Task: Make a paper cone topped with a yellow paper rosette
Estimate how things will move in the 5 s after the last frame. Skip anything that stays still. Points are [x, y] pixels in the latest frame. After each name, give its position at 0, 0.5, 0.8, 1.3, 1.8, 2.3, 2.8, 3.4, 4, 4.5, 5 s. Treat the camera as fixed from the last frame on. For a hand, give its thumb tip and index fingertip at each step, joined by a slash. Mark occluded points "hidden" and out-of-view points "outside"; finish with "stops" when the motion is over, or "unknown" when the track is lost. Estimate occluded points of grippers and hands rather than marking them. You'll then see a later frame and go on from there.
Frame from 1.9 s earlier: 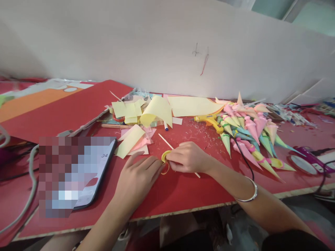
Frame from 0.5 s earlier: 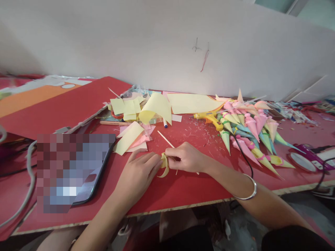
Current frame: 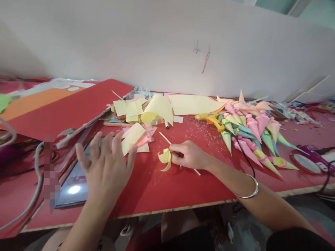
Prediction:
yellow paper rosette: [165, 159] [164, 161] [164, 161] [165, 159] [164, 159] [164, 157] [162, 149] [165, 159] [165, 160] [164, 155] [160, 154]
yellow hot glue gun: [210, 120] [210, 120] [210, 120] [210, 120] [210, 120] [210, 120] [210, 120] [210, 120] [210, 120] [210, 120] [206, 114]
left hand: [136, 151]/[130, 136] [161, 162]/[160, 159] [161, 162]/[159, 163] [159, 161]/[159, 166] [159, 161]/[157, 167] [159, 161]/[158, 164] [155, 160]/[158, 159] [158, 162]/[163, 157] [165, 169]/[164, 148] [161, 161]/[158, 146] [156, 159]/[154, 146]
right hand: [174, 156]/[178, 159] [171, 158]/[173, 162] [170, 159]/[172, 163] [168, 162]/[165, 162] [167, 163]/[167, 162] [166, 163]/[168, 162] [169, 161]/[169, 158] [167, 163]/[158, 149] [171, 150]/[162, 147] [213, 120]/[215, 117] [211, 119]/[211, 119]

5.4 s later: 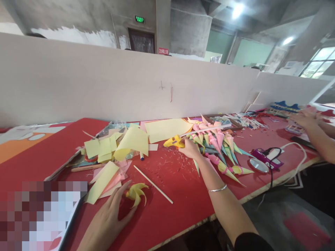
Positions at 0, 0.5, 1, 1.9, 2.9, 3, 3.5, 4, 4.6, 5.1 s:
yellow paper rosette: [136, 193] [136, 192] [139, 192] [139, 192] [141, 191] [141, 191] [137, 198] [137, 199] [135, 204] [133, 200]
yellow hot glue gun: [175, 142] [174, 141] [180, 130] [178, 146] [181, 148] stops
left hand: [132, 204]/[129, 185] [133, 202]/[129, 183] [135, 204]/[132, 184] [134, 204]/[133, 185] [134, 204]/[132, 183] [135, 204]/[132, 183] [136, 202]/[138, 188] [136, 204]/[138, 188] [142, 210]/[135, 182] [135, 203]/[136, 183]
right hand: [178, 148]/[179, 143] [176, 147]/[177, 142] [183, 137]/[185, 134] [181, 153]/[181, 148] [150, 203]/[146, 174] [143, 207]/[139, 178] [141, 208]/[134, 191] [141, 205]/[134, 194] [141, 202]/[135, 195] [152, 194]/[139, 192]

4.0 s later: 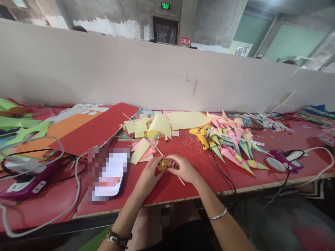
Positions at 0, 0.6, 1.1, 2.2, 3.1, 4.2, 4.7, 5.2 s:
left hand: [164, 168]/[165, 158] [167, 173]/[163, 153] [162, 167]/[163, 154] [161, 171]/[162, 157] [164, 171]/[159, 171] [163, 166]/[167, 162] unknown
right hand: [168, 169]/[163, 160] [168, 167]/[164, 161] [175, 164]/[165, 160] [178, 165]/[172, 159] [174, 165]/[168, 161] [169, 166]/[164, 159] unknown

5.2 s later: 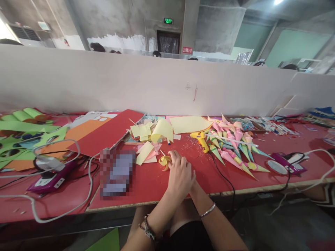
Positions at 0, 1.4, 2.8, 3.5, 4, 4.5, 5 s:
left hand: [195, 170]/[193, 172] [168, 166]/[168, 163] [169, 163]/[170, 165] [171, 168]/[168, 153] [169, 169]/[169, 157] [172, 173]/[169, 159] [170, 173]/[169, 158]
right hand: [171, 164]/[168, 162] [175, 164]/[173, 165] [173, 164]/[169, 165] [174, 164]/[171, 164] [174, 165]/[170, 164] [173, 167]/[172, 169] [173, 168]/[172, 171]

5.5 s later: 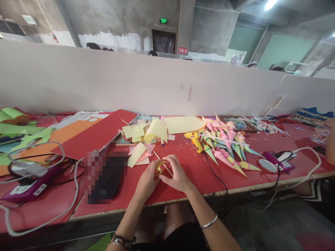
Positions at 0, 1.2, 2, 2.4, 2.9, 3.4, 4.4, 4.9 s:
left hand: [157, 174]/[162, 162] [163, 175]/[164, 169] [161, 178]/[164, 166] [162, 176]/[164, 165] [158, 177]/[163, 166] [159, 178]/[161, 168] [162, 174]/[161, 168] [160, 173]/[160, 172]
right hand: [162, 174]/[162, 160] [163, 179]/[159, 168] [159, 178]/[158, 169] [161, 172]/[163, 167] [160, 177]/[160, 164] [160, 177]/[159, 168] [166, 171]/[164, 171] [167, 170]/[165, 169]

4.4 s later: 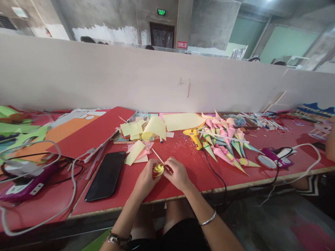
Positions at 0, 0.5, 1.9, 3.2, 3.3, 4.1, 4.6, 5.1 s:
yellow paper rosette: [159, 169] [161, 167] [157, 167] [164, 162] [165, 162] [162, 160] [174, 157] [174, 160]
pale yellow paper rectangle: [135, 153] [135, 153] [135, 153] [135, 153] [135, 153] [135, 153] [135, 153] [139, 144]
left hand: [160, 172]/[160, 166] [159, 171]/[159, 170] [157, 172]/[161, 161] [160, 169]/[160, 162] [160, 169]/[160, 161] [156, 169]/[158, 156] [152, 163]/[155, 164] [140, 151]/[136, 147]
right hand: [165, 169]/[163, 169] [166, 168]/[164, 167] [162, 173]/[158, 168] [170, 164]/[168, 164] [170, 164]/[169, 164] [166, 166]/[163, 158] [179, 158]/[179, 161] [180, 161]/[178, 162]

